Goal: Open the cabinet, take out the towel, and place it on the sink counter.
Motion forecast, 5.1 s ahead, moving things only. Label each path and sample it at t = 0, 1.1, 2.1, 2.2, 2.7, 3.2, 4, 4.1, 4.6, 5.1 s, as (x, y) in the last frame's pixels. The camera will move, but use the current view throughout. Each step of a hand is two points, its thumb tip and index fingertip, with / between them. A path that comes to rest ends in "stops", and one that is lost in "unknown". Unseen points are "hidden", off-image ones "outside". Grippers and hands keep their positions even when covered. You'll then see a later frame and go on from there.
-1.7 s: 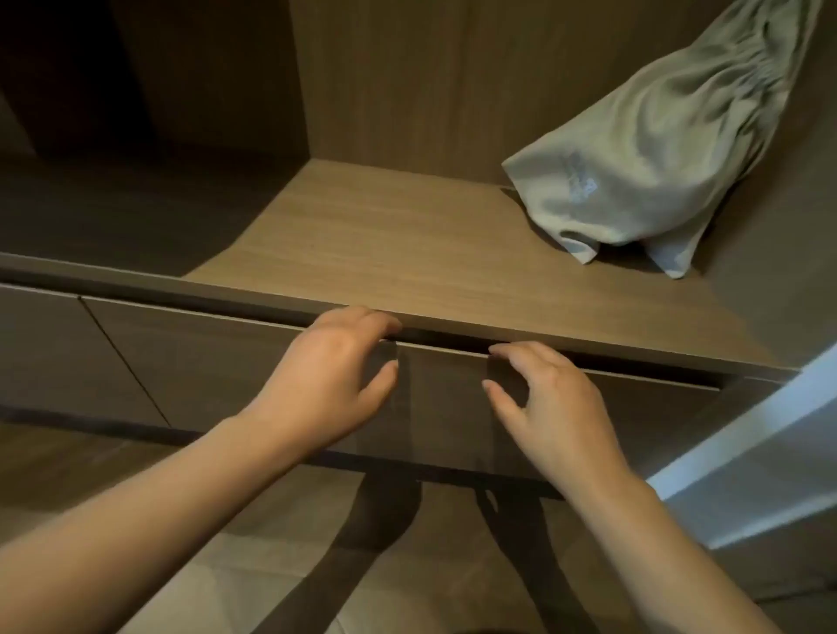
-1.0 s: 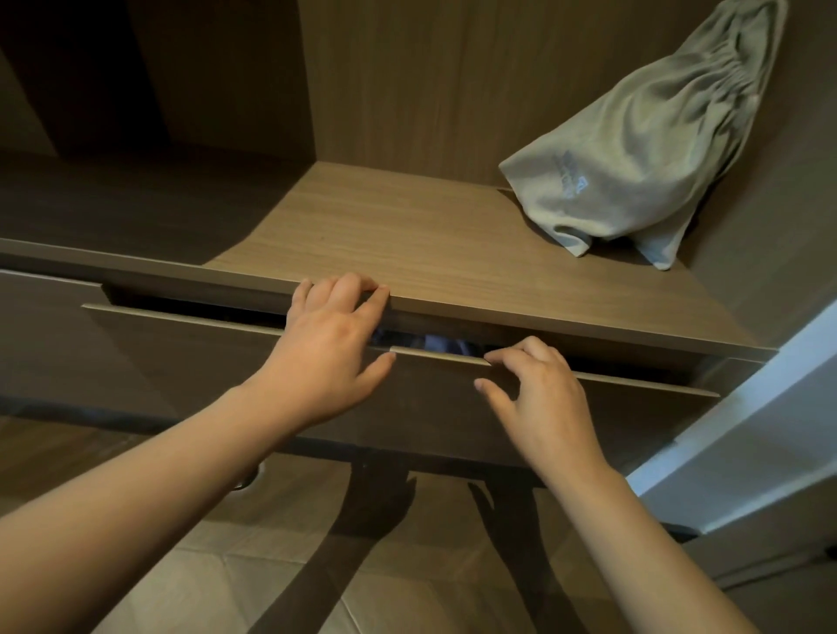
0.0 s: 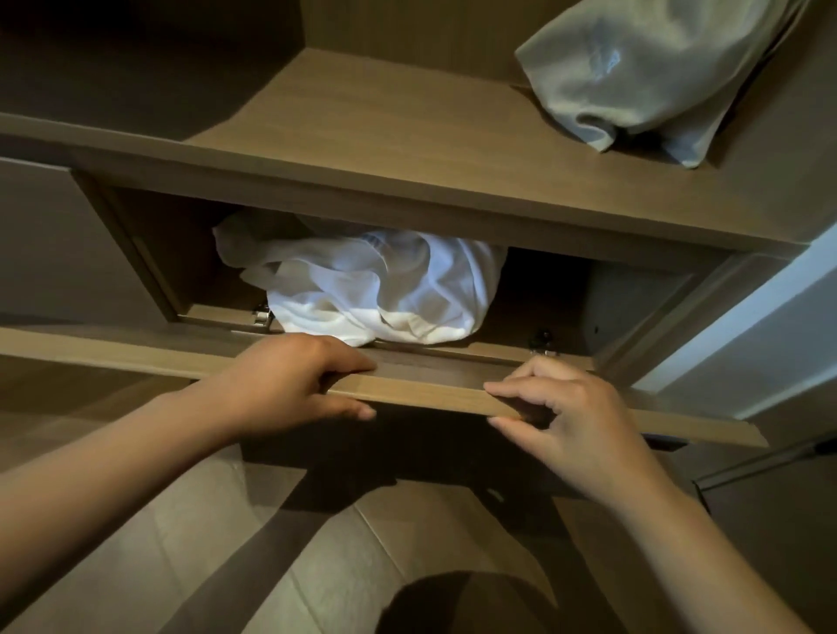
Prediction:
wooden drop-down cabinet door: (399, 390) (382, 435) stops
white towel: (379, 285) (379, 285) (379, 285) (379, 285) (379, 285) (386, 287) (411, 317) (410, 316) (410, 327) (408, 326)
left hand: (383, 418)/(388, 360) (319, 543)/(344, 489) (360, 429)/(363, 410) (353, 387)/(351, 360) (360, 328)/(331, 267) (368, 329)/(325, 276) (374, 336)/(320, 320) (371, 331)/(318, 320) (364, 307)/(329, 305) (374, 323)/(312, 323)
right hand: (489, 421)/(476, 383) (449, 555)/(437, 522) (455, 442)/(456, 416) (457, 402)/(461, 372) (413, 305)/(464, 253) (462, 329)/(468, 292) (490, 309)/(546, 282) (475, 302)/(524, 287) (473, 368)/(500, 315) (487, 291)/(525, 294)

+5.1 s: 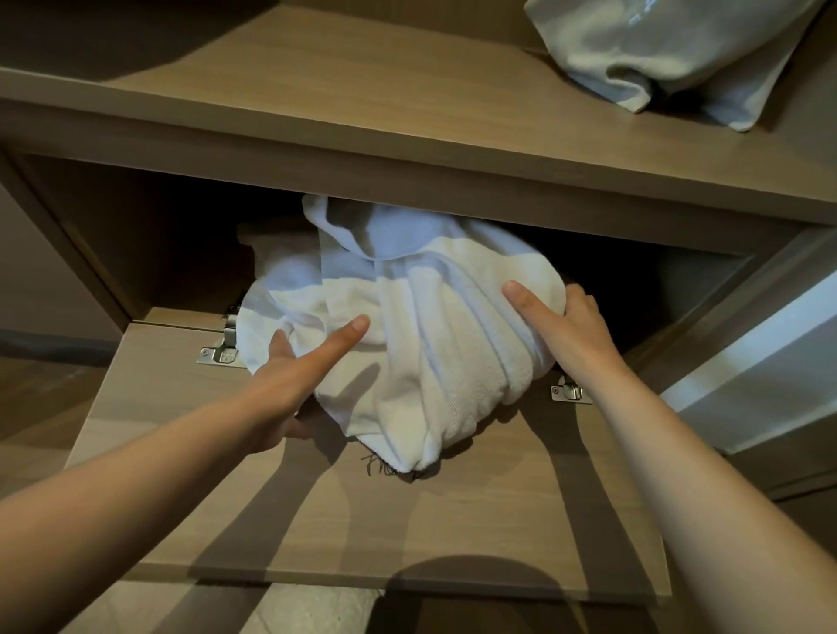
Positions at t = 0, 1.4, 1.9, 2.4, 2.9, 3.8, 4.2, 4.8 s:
white towel: (408, 327) (416, 382) (419, 388) (420, 401) (425, 424) hidden hidden hidden
left hand: (365, 325)/(292, 327) (378, 342)/(324, 321) (392, 343)/(366, 339) (395, 378)/(352, 349) (398, 383)/(353, 363) unknown
right hand: (505, 281)/(543, 288) (469, 333)/(520, 323) (474, 351)/(489, 343) (478, 377)/(488, 359) (501, 384)/(503, 366) unknown

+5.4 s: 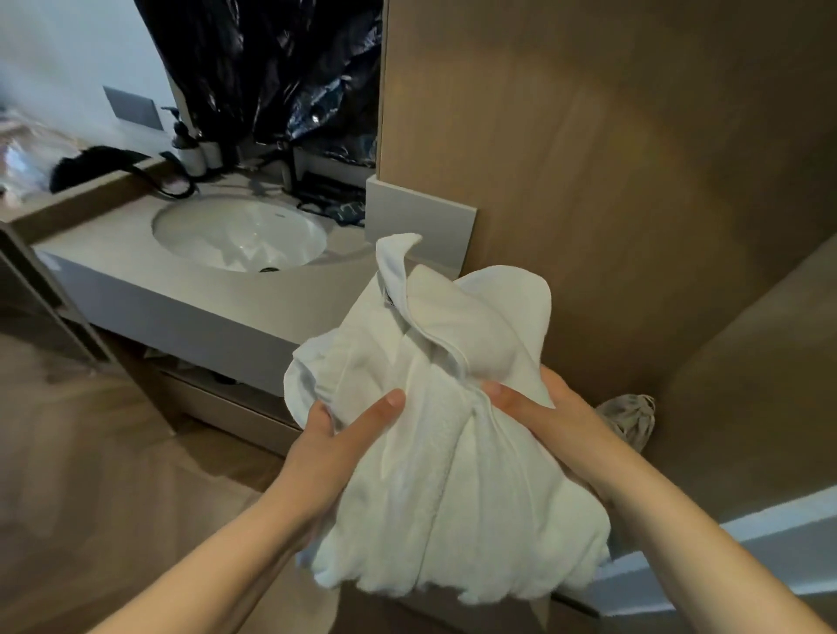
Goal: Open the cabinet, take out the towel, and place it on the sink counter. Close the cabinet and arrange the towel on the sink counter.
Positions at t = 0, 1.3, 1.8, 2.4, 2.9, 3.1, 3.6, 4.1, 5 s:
white towel: (445, 431) (332, 229) (354, 266) (352, 258) (343, 247) (343, 247) (343, 247) hidden hidden
left hand: (397, 397)/(364, 375) (309, 200)/(292, 195) (337, 244)/(321, 251) (326, 233)/(314, 227) (403, 316)/(420, 300) (424, 381)/(440, 369) (489, 528)/(513, 517) outside (464, 612)/(466, 601)
right hand: (490, 374)/(507, 355) (362, 204)/(383, 195) (377, 247)/(403, 246) (395, 276)/(421, 272) (441, 394)/(461, 392) (446, 471)/(472, 472) outside outside outside

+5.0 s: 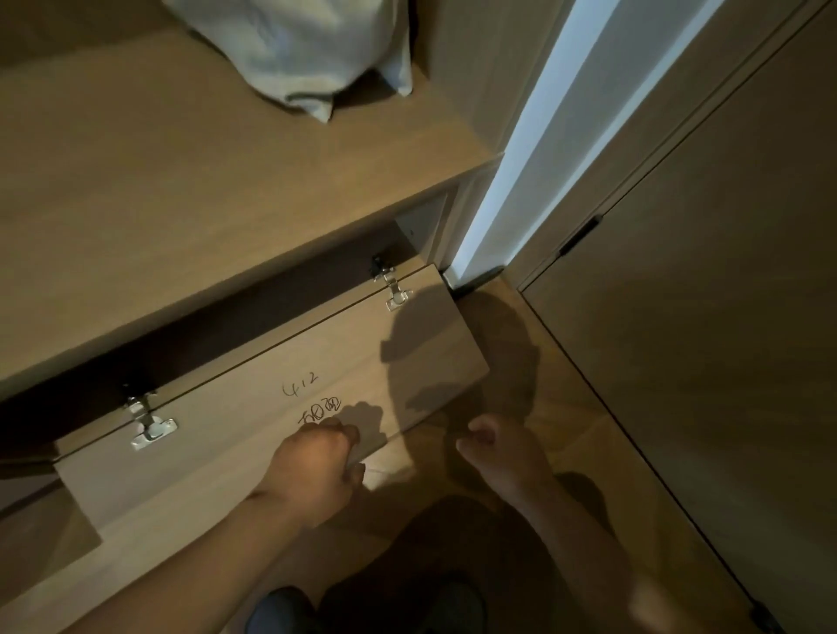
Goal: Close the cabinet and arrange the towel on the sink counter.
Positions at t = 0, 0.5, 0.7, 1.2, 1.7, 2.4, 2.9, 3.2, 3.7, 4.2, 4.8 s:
wooden drop-down cabinet door: (288, 418) (288, 418) (288, 418) (291, 418) (293, 416) (343, 393) (327, 393) (300, 365) (268, 331) (274, 313) (276, 328)
left hand: (367, 459)/(361, 435) (354, 436)/(342, 410) (353, 458)/(341, 423) (363, 466)/(353, 413) (366, 480)/(360, 410) (345, 460)/(352, 424) (325, 428)/(337, 388) (291, 385)/(270, 291) (250, 323)/(206, 254) (237, 306)/(208, 258) (227, 327)/(209, 267)
right hand: (457, 438)/(466, 424) (425, 420)/(436, 409) (418, 424)/(437, 406) (416, 408)/(424, 406) (432, 412)/(441, 410) (417, 425)/(409, 386) (379, 391)/(366, 366) (361, 339)/(349, 323) (320, 276)/(325, 206) (308, 259)/(317, 197) (326, 266)/(311, 200)

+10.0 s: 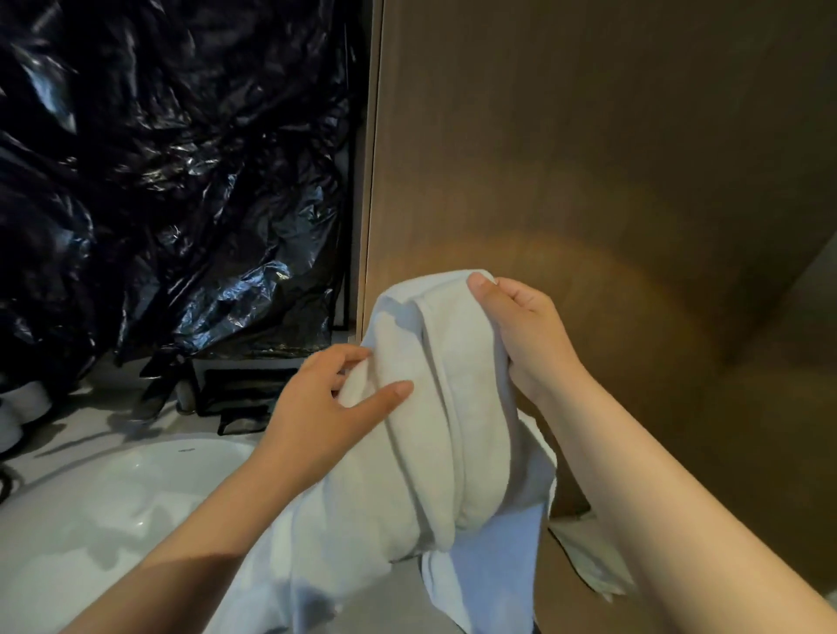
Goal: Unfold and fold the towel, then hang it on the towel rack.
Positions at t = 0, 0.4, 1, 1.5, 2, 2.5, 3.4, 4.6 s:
white towel: (399, 451) (385, 492) (358, 447) (334, 452) (347, 467) (351, 452) (372, 288) (587, 279)
white towel: hidden hidden (488, 484) (460, 482) (472, 540) (457, 531) (500, 443) (500, 443)
left hand: (404, 383)/(377, 352) (393, 420)/(368, 421) (410, 294)/(391, 296) (365, 337)/(350, 309) (411, 345)/(397, 326) (432, 322)/(428, 308) (449, 101)/(438, 92) (579, 43)/(560, 79)
right hand: (467, 270)/(471, 321) (455, 369)/(456, 387) (497, 344)/(483, 337) (470, 351)/(465, 357) (475, 454)/(495, 442) (478, 440)/(483, 432) (521, 151)/(502, 155) (652, 49)/outside

